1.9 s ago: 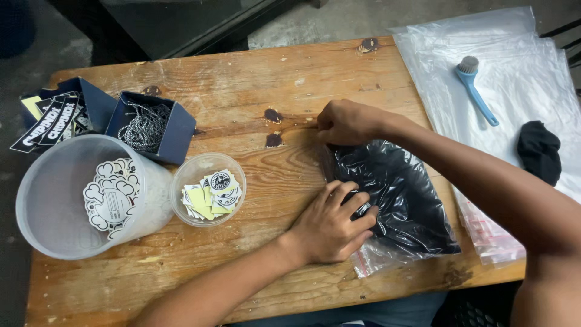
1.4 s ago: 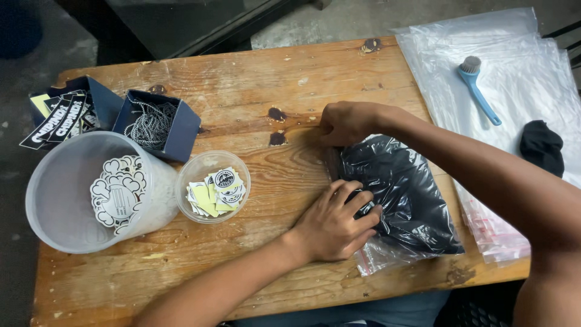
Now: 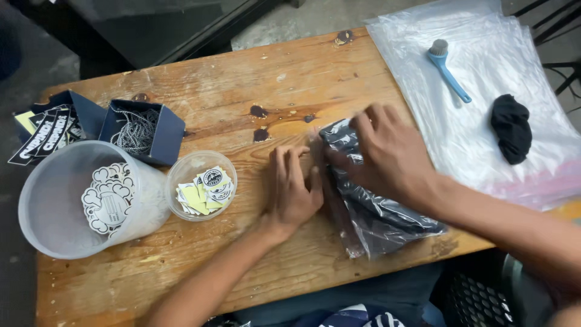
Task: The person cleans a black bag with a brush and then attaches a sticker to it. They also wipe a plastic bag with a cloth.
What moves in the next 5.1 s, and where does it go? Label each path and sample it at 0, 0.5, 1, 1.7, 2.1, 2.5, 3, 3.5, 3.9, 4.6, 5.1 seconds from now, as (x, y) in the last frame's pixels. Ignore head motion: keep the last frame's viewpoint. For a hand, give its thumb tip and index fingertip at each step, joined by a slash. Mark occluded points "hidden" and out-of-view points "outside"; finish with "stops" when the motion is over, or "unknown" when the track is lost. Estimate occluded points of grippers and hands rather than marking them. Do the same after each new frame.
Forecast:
black bag packed in clear zip plastic: (377, 193) (376, 175) (317, 220) outside outside stops
black waist bag with white label and red lining: hidden hidden hidden hidden hidden outside outside outside outside outside (343, 197)
left hand: (313, 168)/(311, 151) (343, 177)/(322, 141) (241, 286)/(230, 267) outside outside outside outside outside outside (554, 191)/(526, 139) (292, 149)/(247, 117)
right hand: (333, 156)/(356, 124) (425, 166)/(416, 149) (440, 178)/(459, 184) outside/(333, 303) outside outside outside outside outside outside (382, 248)/(419, 241)

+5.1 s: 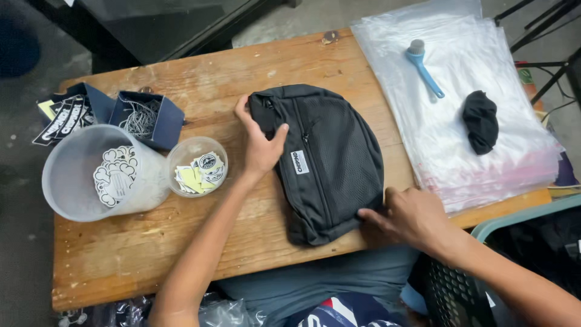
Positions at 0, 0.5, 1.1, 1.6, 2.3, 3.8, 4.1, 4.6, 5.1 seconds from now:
black waist bag with white label and red lining: (325, 162) (318, 158) (325, 158) (313, 153) (309, 155) (316, 156) stops
small light blue brush: (424, 70) (424, 70) (422, 65) (304, 141) (335, 224) (387, 179) (381, 194) (356, 148) (346, 100)
left hand: (284, 124)/(244, 95) (295, 156)/(280, 143) (282, 141)/(279, 137) (274, 142)/(271, 143) (274, 143)/(268, 145) (302, 168)/(307, 140) stops
right hand: (362, 213)/(397, 209) (348, 194)/(356, 181) (428, 81)/(443, 69) (311, 139)/(304, 134) (342, 222)/(337, 221) (389, 188)/(387, 180) (392, 204)/(386, 192) (361, 160)/(357, 147) (343, 116)/(354, 105)

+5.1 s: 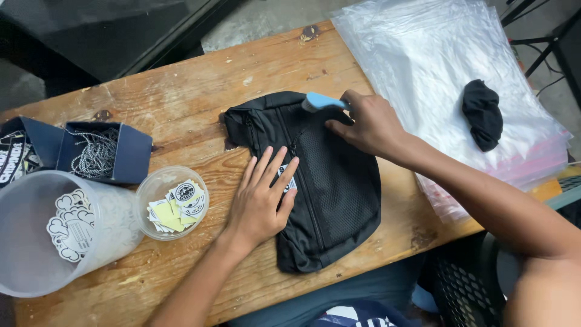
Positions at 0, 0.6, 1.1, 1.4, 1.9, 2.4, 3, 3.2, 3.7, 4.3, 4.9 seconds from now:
black waist bag with white label and red lining: (313, 180) (316, 180) (318, 187) (309, 195) (310, 193) (322, 180) (308, 173) (309, 174) (311, 174) stops
small light blue brush: (336, 104) (332, 93) (345, 92) (348, 113) (406, 240) (421, 171) (344, 196) (314, 213) (291, 137) (341, 211) (295, 120)
left hand: (294, 191)/(299, 158) (296, 190)/(301, 158) (315, 158)/(314, 114) (324, 140)/(330, 126) (328, 134)/(331, 120) (319, 178)/(315, 156) (272, 182)/(271, 161) (269, 182)/(266, 158) (270, 183)/(266, 158) (282, 190)/(277, 161) (298, 203)/(295, 167)
right hand: (334, 123)/(344, 109) (330, 107)/(340, 105) (338, 104)/(338, 111) (347, 119)/(344, 128) (412, 246)/(389, 234) (425, 186)/(405, 163) (351, 212)/(327, 192) (323, 227)/(304, 218) (293, 149)/(280, 140) (350, 221)/(333, 215) (294, 129)/(282, 121)

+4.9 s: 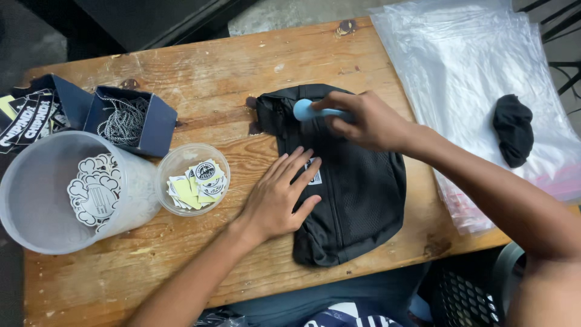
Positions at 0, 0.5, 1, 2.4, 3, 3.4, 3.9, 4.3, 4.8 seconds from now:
black waist bag with white label and red lining: (338, 173) (340, 173) (341, 173) (346, 156) (336, 172) stops
small light blue brush: (327, 112) (404, 181) (347, 217) (434, 60) (320, 115) (338, 236) (356, 213) (333, 94) (409, 157)
left hand: (320, 196)/(321, 159) (321, 196)/(324, 159) (312, 189)/(323, 158) (306, 141)/(296, 149) (289, 151)/(275, 147) (288, 151)/(274, 143) (318, 177)/(326, 143) stops
right hand: (325, 120)/(313, 111) (407, 195)/(398, 179) (353, 233)/(332, 214) (414, 75)/(431, 81) (323, 123)/(326, 115) (344, 246)/(341, 240) (366, 221)/(352, 208) (336, 102)/(336, 90) (412, 169)/(414, 157)

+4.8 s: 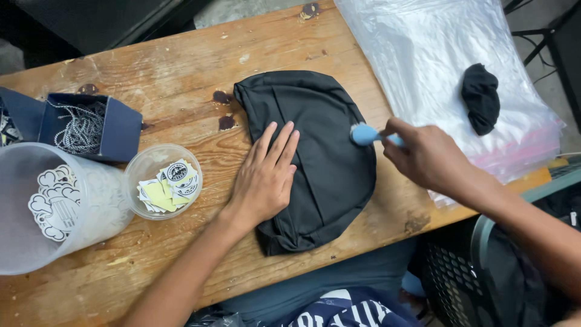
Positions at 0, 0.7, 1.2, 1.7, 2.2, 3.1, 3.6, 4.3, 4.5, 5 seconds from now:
black waist bag with white label and red lining: (309, 159) (308, 160) (306, 160) (309, 160) (320, 157) (320, 164) (319, 167) (319, 167) (316, 172) (314, 152)
small light blue brush: (381, 137) (341, 264) (355, 161) (290, 82) (347, 110) (326, 243) (347, 224) (336, 75) (304, 120) (269, 136)
left hand: (293, 166)/(298, 132) (294, 168)/(297, 133) (292, 168)/(296, 133) (293, 167)/(295, 132) (266, 156)/(265, 129) (279, 162)/(276, 130) (304, 176)/(307, 141) (301, 176)/(303, 141) (249, 159)/(261, 137) (227, 171)/(239, 163)
right hand: (385, 149)/(386, 137) (346, 270)/(337, 260) (361, 166)/(357, 155) (288, 91)/(286, 81) (353, 121)/(351, 106) (336, 248)/(324, 240) (355, 238)/(339, 219) (337, 80)/(334, 72) (301, 131)/(314, 110) (284, 155)/(288, 130)

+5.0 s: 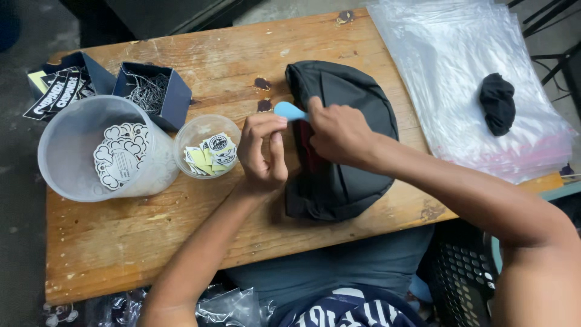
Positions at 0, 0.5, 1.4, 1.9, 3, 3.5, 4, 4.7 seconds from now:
black waist bag with white label and red lining: (340, 141) (348, 112) (341, 143) (341, 150) stops
small light blue brush: (306, 116) (386, 63) (373, 80) (405, 73) (446, 53) stops
short metal ball chain: hidden hidden hidden hidden hidden (143, 70) (39, 39) (87, 118)
left hand: (276, 131)/(286, 126) (301, 113)/(286, 87) (358, 119)/(371, 100) (370, 138)/(367, 133) (174, 146)/(186, 139) (76, 147)/(85, 137) (29, 154)/(50, 145) outside
right hand: (314, 139)/(321, 116) (370, 103)/(381, 89) (367, 120)/(367, 106) (415, 82)/(415, 69) (244, 123)/(246, 116) (126, 70)/(119, 62) outside/(27, 26) (78, 133)/(76, 122)

